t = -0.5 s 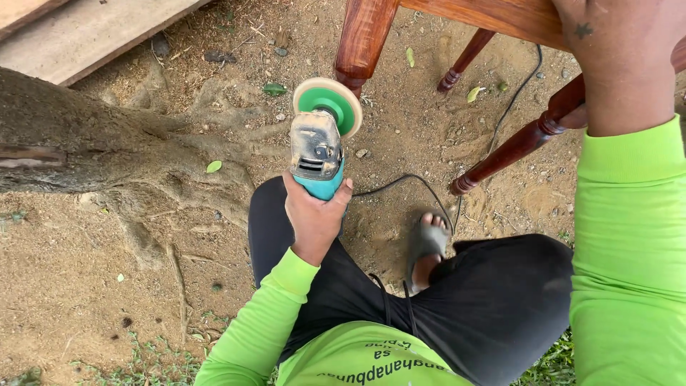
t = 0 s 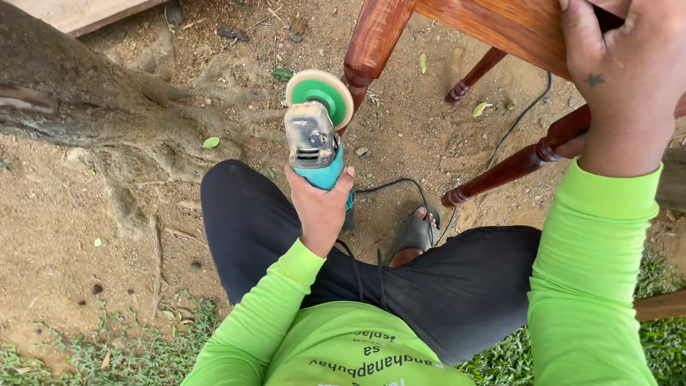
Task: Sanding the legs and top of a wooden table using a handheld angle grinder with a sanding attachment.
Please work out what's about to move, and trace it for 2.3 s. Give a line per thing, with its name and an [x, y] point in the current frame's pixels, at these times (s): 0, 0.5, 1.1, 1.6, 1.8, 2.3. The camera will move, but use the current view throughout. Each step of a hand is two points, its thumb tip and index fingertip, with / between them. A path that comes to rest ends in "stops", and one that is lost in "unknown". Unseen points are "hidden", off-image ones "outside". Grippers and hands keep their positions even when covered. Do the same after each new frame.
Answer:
teal angle grinder with green sanding disc: [313, 137] [304, 150] [319, 152] [328, 154] [333, 156] [334, 157]
left hand: [352, 170]/[312, 157] [350, 174]/[311, 160] [352, 185]/[310, 164] stops
right hand: [590, 18]/[593, 20] [572, 54]/[606, 10] [566, 72]/[614, 24] [575, 90]/[597, 66] [584, 86]/[580, 72] [592, 93]/[583, 79]

